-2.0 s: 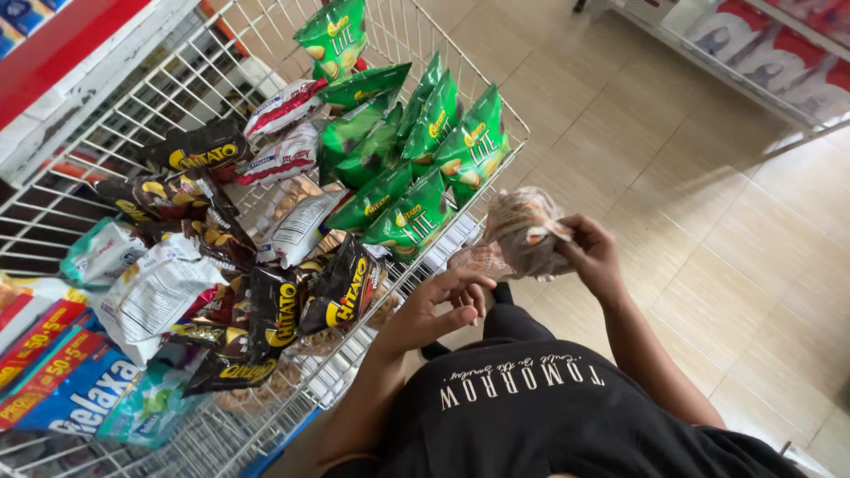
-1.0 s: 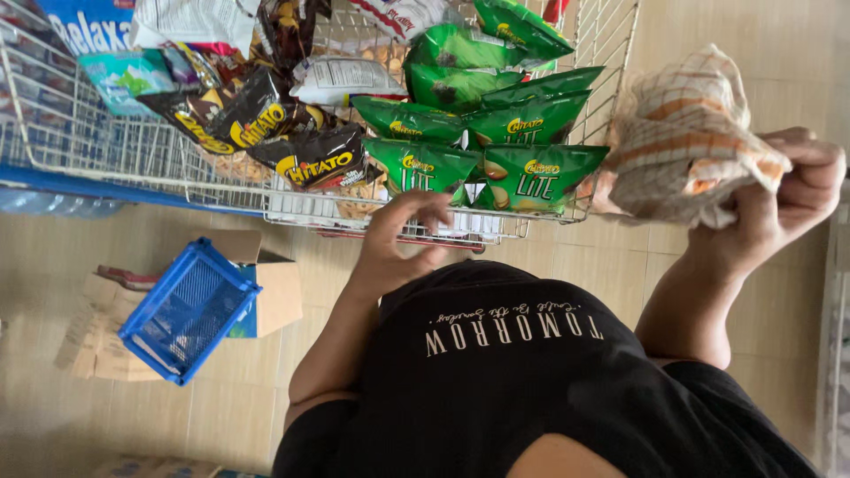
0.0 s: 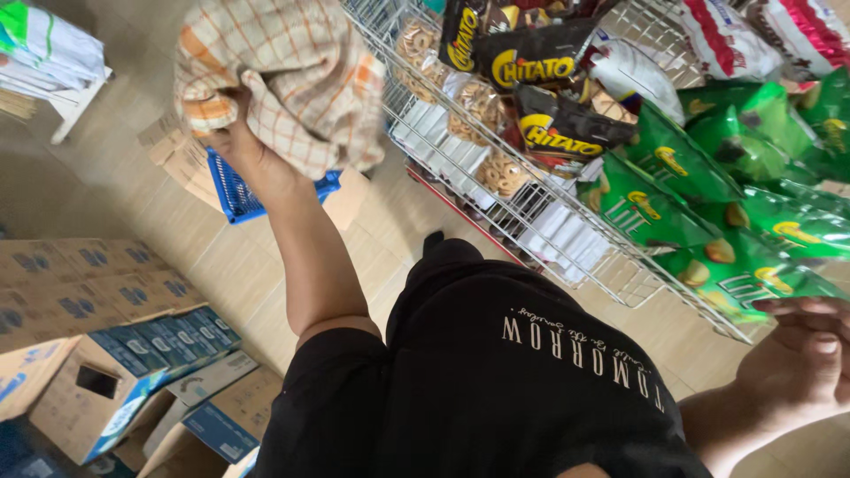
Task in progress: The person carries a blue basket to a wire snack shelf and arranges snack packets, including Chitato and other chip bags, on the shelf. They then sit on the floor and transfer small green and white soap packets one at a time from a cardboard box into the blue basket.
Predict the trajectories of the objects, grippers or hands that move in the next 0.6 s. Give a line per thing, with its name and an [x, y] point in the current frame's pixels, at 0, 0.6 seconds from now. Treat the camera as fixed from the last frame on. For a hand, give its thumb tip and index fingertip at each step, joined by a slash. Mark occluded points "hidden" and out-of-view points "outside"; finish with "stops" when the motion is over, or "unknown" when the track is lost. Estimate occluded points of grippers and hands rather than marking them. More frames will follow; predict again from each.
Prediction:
orange checked cloth: [286, 77] outside
left hand: [239, 89]/[211, 61] outside
right hand: [823, 344]/[809, 318] [726, 338]/[725, 334]

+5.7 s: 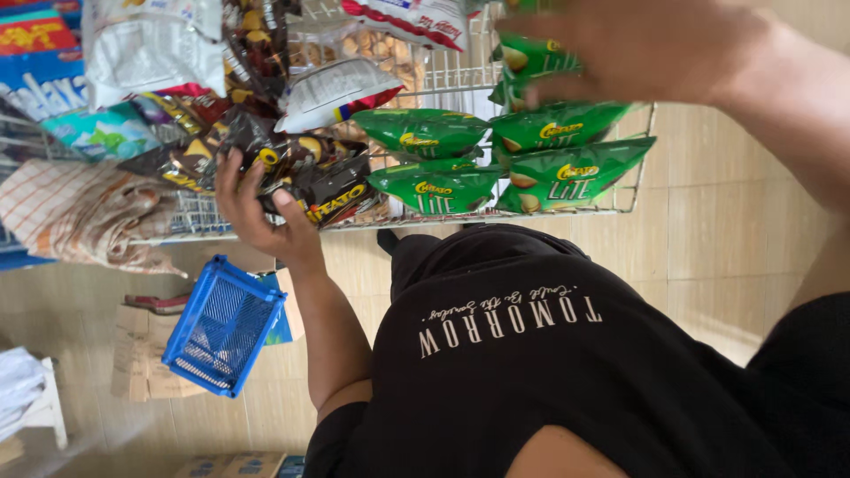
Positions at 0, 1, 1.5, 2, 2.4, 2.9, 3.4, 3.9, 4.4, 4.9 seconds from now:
red and white Happy Tos bag: [336, 93] [336, 93] [336, 93] [336, 93] [336, 93] [336, 93] [336, 93] [353, 12] [436, 12] [370, 14]
red and white Happy Tos bag: [409, 19] [409, 19] [409, 19] [409, 19] [401, 8] [383, 2] outside outside outside outside
dark brown Chitato bag: [252, 146] [229, 138] [226, 130] [230, 130] [235, 137] [231, 135] [230, 142] [236, 138] [244, 142] [218, 147]
left hand: [280, 187]/[260, 163] [291, 182]/[273, 159] [291, 185]/[275, 161] [293, 185]/[276, 161] [293, 184]/[276, 161] [294, 183]/[277, 162] [298, 180]/[283, 159] [297, 180]/[282, 158] [294, 175]/[279, 155] [301, 173]/[284, 153]
right hand: [548, 89]/[536, 26] outside unknown

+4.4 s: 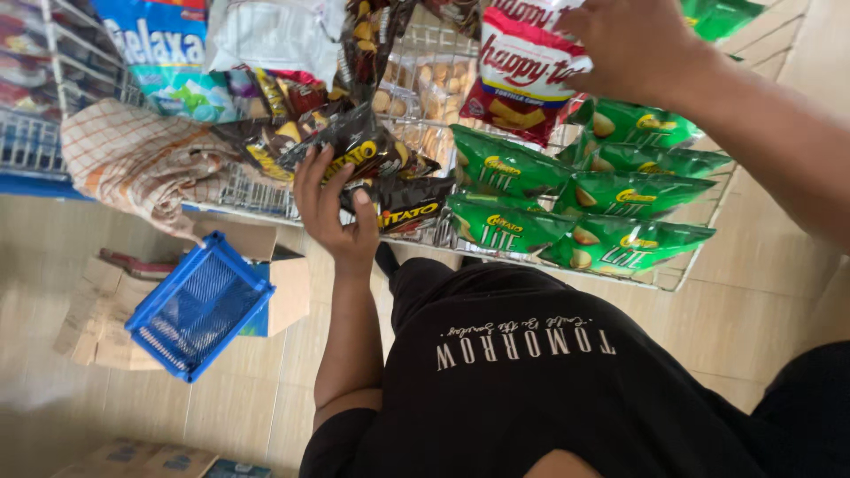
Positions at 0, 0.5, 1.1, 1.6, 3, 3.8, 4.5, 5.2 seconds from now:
red and white Happy Tos bag: [529, 77] [494, 60] stops
dark brown Chitato bag: [343, 149] [330, 151] [369, 41] [379, 12] stops
dark brown Chitato bag: [405, 206] [405, 206] [405, 206] [405, 206] [405, 206] [370, 62] [347, 40] [347, 40]
dark brown Chitato bag: [266, 146] [266, 146] [288, 142] [284, 143] [283, 137] [271, 139] [264, 143] [344, 105]
green Chitato Lite bag: [505, 167] [505, 167] [505, 167] [505, 167] [505, 167] [505, 167] [505, 167] [489, 150]
left hand: [360, 187]/[350, 164] [366, 187]/[355, 163] [318, 187]/[313, 161] [271, 175]/[263, 147] [275, 178]/[272, 156] [284, 178]/[277, 155] [267, 188]/[249, 159] [265, 186]/[260, 163]
right hand: [574, 79]/[576, 33] [399, 155]/[354, 90] [470, 48]/outside [460, 24]/outside unknown

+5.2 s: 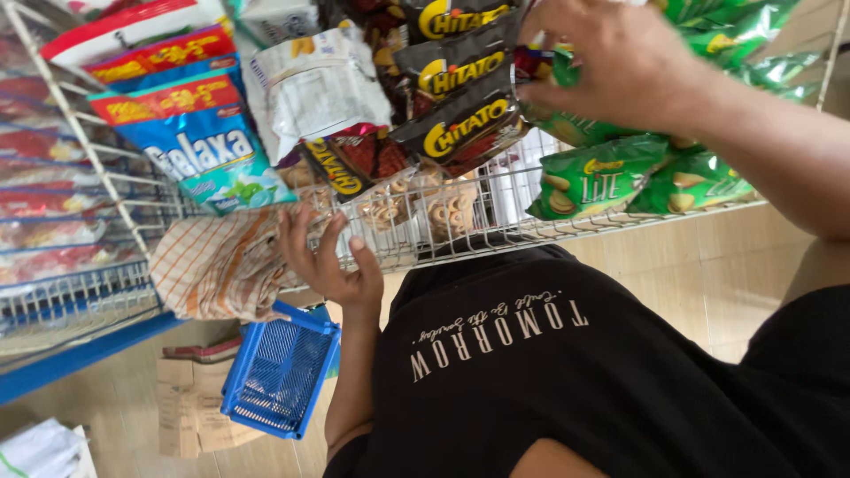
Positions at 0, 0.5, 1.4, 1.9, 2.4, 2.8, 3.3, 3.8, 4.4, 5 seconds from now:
red and white Happy Tos bag: [319, 90] [319, 90] [319, 90] [297, 80] [353, 97] [443, 216] [399, 245] [394, 186] [637, 35] [617, 60]
green Chitato Lite bag: [598, 177] [598, 177] [560, 138] [570, 141] [570, 141] [570, 141] [570, 141] [563, 142] [579, 178] [588, 180]
green Chitato Lite bag: [571, 117] [561, 88] [529, 75] [548, 76] [548, 76] [548, 76] [548, 76] [575, 74] [607, 123] [609, 133]
left hand: [355, 236]/[341, 216] [347, 233]/[335, 217] [359, 220]/[344, 200] [363, 225]/[349, 206] [369, 226]/[351, 205] [393, 252]/[362, 198] [391, 269]/[372, 228] [373, 227]/[321, 190] [613, 41]/[583, 13] [564, 78]/[575, 8]
right hand: [526, 100]/[535, 35] [563, 101]/[550, 41] [526, 117]/[524, 63] [359, 127]/[280, 60] [421, 129]/[382, 54] [492, 238]/[476, 188] [455, 278]/[441, 199] [549, 155]/[591, 13] [586, 190]/[600, 116] [590, 195]/[595, 121]

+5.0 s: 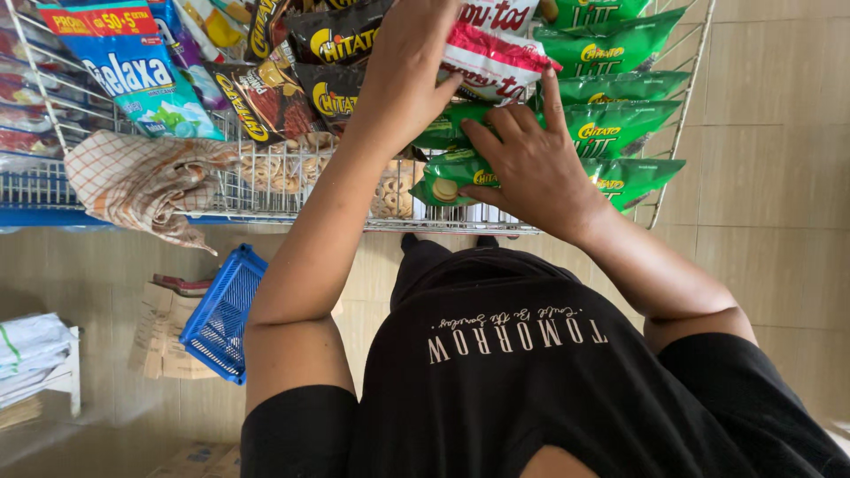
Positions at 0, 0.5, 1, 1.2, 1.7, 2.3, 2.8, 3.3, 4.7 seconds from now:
red and white Happy Tos bag: [494, 66] [480, 68] [455, 58] stops
dark brown Chitato bag: [332, 96] [332, 96] [332, 96] [353, 90] [372, 94] [257, 97] stops
dark brown Chitato bag: [263, 100] [263, 100] [263, 100] [263, 100] [263, 100] [263, 100] [246, 100] [192, 54] [304, 160]
green Chitato Lite bag: [462, 179] [464, 173] [445, 172] [445, 172] [446, 157] [339, 161] stops
green Chitato Lite bag: [454, 129] [443, 132] [445, 120] [445, 120] [459, 110] [466, 124] stops
left hand: [458, 78]/[451, 9] [447, 58]/[450, 38] [329, 80]/[300, 47] [354, 105]/[302, 74] [395, 126]/[324, 56] [299, 176]/[282, 121] [228, 160]/[210, 131] [217, 175]/[202, 142] [340, 197]/[321, 111]
right hand: [462, 193]/[469, 122] [469, 183]/[477, 105] [489, 199]/[480, 133] [473, 189]/[462, 146] [489, 159]/[501, 132] [482, 147]/[485, 76] [254, 120]/[219, 67] [259, 59]/[258, 37] [289, 39]/outside

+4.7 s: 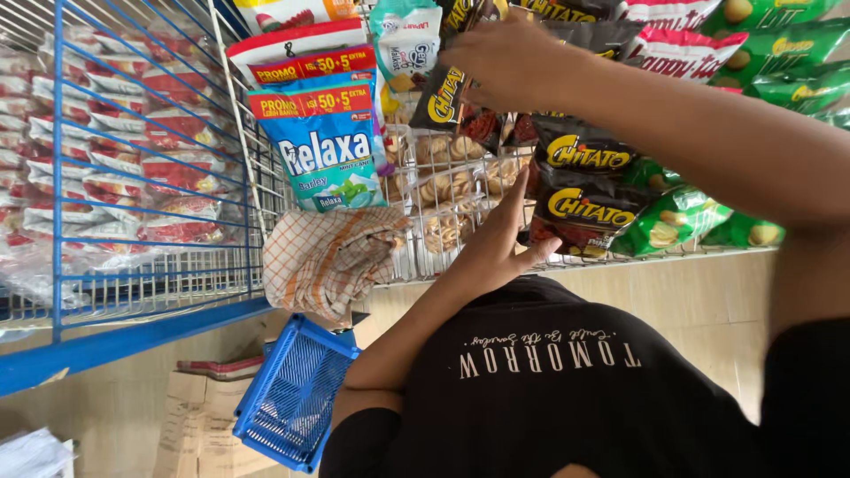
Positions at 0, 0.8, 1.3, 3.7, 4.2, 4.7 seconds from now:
dark brown Chitato bag: [587, 215] [593, 226] [593, 226] [588, 195] [587, 196] [580, 193]
dark brown Chitato bag: [458, 100] [564, 152] [564, 235] [582, 242] stops
left hand: [557, 247]/[520, 167] [463, 212]/[461, 210] [532, 233]/[539, 200] [551, 209]/[539, 160] [555, 216]/[545, 165] [393, 257]/[358, 221]
right hand: [473, 104]/[449, 70] [603, 135]/[618, 102] [573, 242]/[596, 226] unknown

